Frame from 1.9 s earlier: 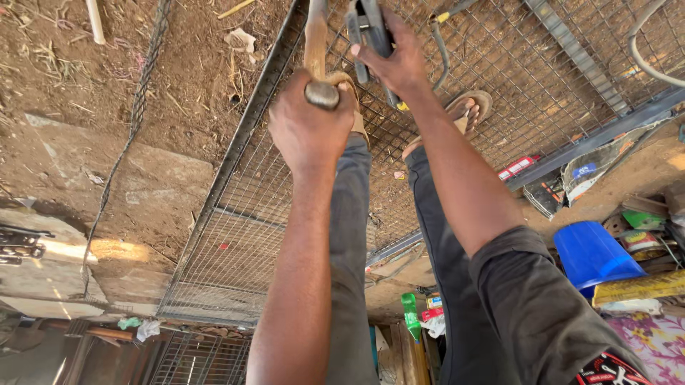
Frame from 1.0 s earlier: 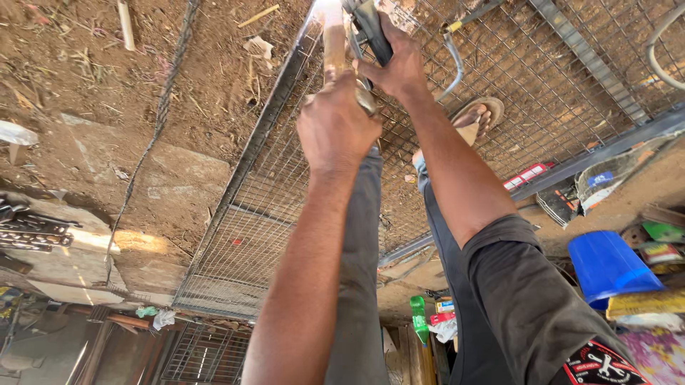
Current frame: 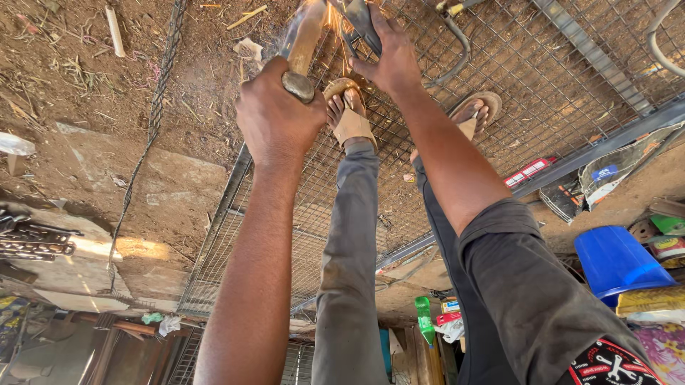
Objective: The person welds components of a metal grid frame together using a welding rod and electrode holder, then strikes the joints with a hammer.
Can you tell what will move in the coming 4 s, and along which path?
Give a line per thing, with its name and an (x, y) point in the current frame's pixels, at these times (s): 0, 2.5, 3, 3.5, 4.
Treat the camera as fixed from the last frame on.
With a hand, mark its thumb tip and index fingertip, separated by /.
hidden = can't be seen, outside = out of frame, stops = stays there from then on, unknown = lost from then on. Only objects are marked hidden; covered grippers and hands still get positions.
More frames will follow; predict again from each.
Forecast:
wooden-handled hammer: (304, 48) outside stops
welding electrode holder: (362, 24) outside outside stops
left hand: (309, 90)/(292, 76) (206, 61)/(208, 60) (304, 136)/(304, 135) (249, 175)/(253, 177) (275, 191)/(269, 180)
right hand: (355, 66)/(376, 3) outside (358, 157)/(355, 134) (394, 138)/(404, 106) (426, 100)/(441, 64)

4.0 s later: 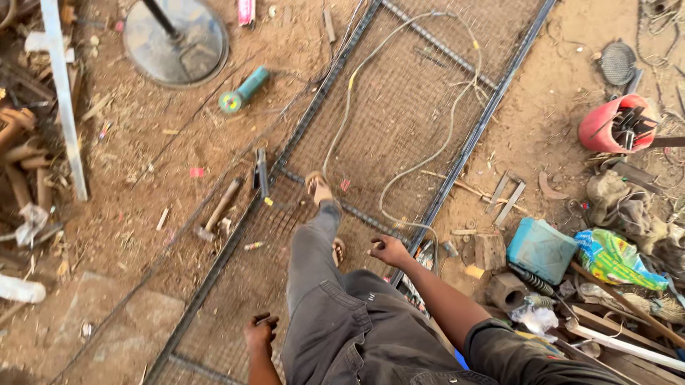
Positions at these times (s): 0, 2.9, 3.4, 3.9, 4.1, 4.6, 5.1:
welding rod: hidden hidden hidden hidden (336, 64) (307, 184) (305, 198)
right hand: (358, 249)/(365, 235) (448, 85)/(440, 77) (441, 85)/(432, 79) (447, 79)/(439, 73) (458, 84)/(449, 78) (431, 123)/(425, 118) (334, 196)/(332, 194)

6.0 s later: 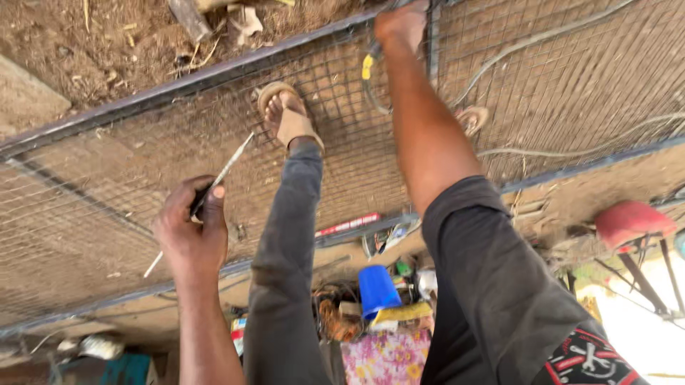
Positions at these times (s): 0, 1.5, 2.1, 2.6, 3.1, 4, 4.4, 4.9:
wooden-handled hammer: (201, 11) (201, 11) (201, 11) (201, 11) (252, 38) (400, 118) (448, 95) (464, 102)
welding electrode holder: (385, 27) (423, 170) (437, 158) (484, 185) (487, 182) (466, 172) (447, 174) (453, 159)
welding rod: (205, 197) (202, 235) (311, 73) (494, 95) (493, 99) (456, 98) (417, 93) (423, 80)
left hand: (218, 184)/(212, 180) (292, 174)/(285, 179) (221, 166)/(217, 157) (149, 1)/outside unknown
right hand: (390, 12)/(416, 7) (439, 237)/(405, 168) (429, 186)/(415, 165) (497, 212)/(455, 186) (500, 212)/(457, 187) (436, 198)/(451, 164) (405, 197)/(444, 164) (412, 184)/(446, 152)

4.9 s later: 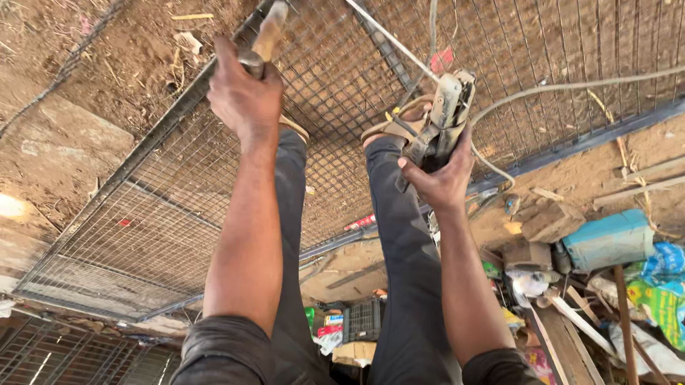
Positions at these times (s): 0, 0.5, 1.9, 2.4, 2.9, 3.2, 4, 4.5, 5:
wooden-handled hammer: (265, 43) (286, 39) (269, 40) (272, 35) stops
welding electrode holder: (442, 123) (423, 115) (397, 79) (396, 75) (396, 73) (397, 73) (397, 81) (400, 78) (389, 79)
welding rod: (393, 40) (359, 43) (334, 18) (331, 13) (343, 21) (337, 20) (345, 21) (353, 21) (349, 25)
left hand: (259, 60)/(239, 53) (285, 58)/(261, 45) (267, 69)/(241, 50) (274, 71)/(256, 56) (279, 65)/(260, 46) (280, 65)/(257, 44) (279, 59)/(254, 42) (277, 56)/(254, 35) (282, 58)/(258, 41)
right hand: (404, 160)/(445, 116) (391, 154)/(427, 114) (375, 121)/(405, 81) (374, 120)/(407, 74) (373, 115)/(406, 75) (376, 113)/(401, 76) (372, 115)/(404, 81) (374, 113)/(402, 83) (363, 115)/(394, 79)

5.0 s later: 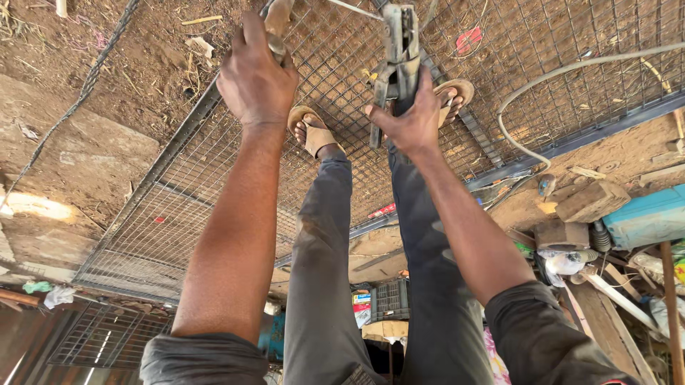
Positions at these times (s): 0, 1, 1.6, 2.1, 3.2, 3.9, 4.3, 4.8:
wooden-handled hammer: (278, 21) (281, 26) (282, 22) (279, 23) (280, 21) (291, 63) (292, 89) (262, 98)
welding electrode holder: (398, 66) (444, 76) (436, 72) (434, 72) (433, 124) (475, 129) (473, 117) (414, 112)
welding rod: (355, 10) hidden hidden hidden (418, 44) (459, 46) (429, 45) (359, 57)
left hand: (285, 47)/(259, 29) (283, 45)/(254, 25) (285, 48)/(256, 24) (287, 49)/(255, 24) (283, 44)/(261, 25) (279, 100)/(264, 103) (285, 120)/(268, 124) (259, 126)/(239, 129)
right hand: (371, 106)/(403, 66) (426, 64)/(445, 38) (415, 65)/(436, 37) (414, 65)/(433, 39) (394, 145)/(435, 112) (431, 153)/(476, 111) (434, 152)/(469, 107) (385, 152)/(414, 111)

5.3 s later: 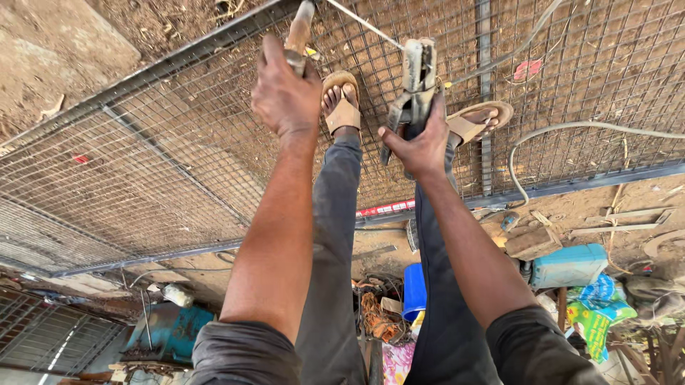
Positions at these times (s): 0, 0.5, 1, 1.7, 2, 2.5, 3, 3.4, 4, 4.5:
wooden-handled hammer: (299, 34) (296, 33) (293, 37) (291, 46) (290, 45) (290, 46) (294, 23) (268, 36) (278, 21) (283, 17)
welding electrode holder: (415, 94) (407, 77) (402, 74) (404, 75) (402, 74) (394, 76) (421, 88) (420, 83) (406, 66) (395, 55)
welding rod: (366, 25) (366, 18) (361, 17) (369, 21) (365, 19) (360, 21) (389, 9) (383, 2) outside outside
left hand: (299, 61)/(272, 47) (299, 60)/(266, 43) (293, 54)/(265, 43) (297, 56)/(260, 36) (297, 55)/(263, 42) (300, 56)/(270, 44) (304, 53)/(268, 39) (269, 70)/(248, 71) (281, 51)/(250, 46) (281, 46)/(253, 39)
right hand: (381, 127)/(422, 89) (376, 113)/(410, 80) (375, 111)/(412, 76) (379, 112)/(413, 75) (376, 111)/(412, 73) (374, 116)/(411, 77) (377, 125)/(441, 84) (378, 116)/(428, 73) (377, 107)/(419, 64) (372, 97)/(411, 54)

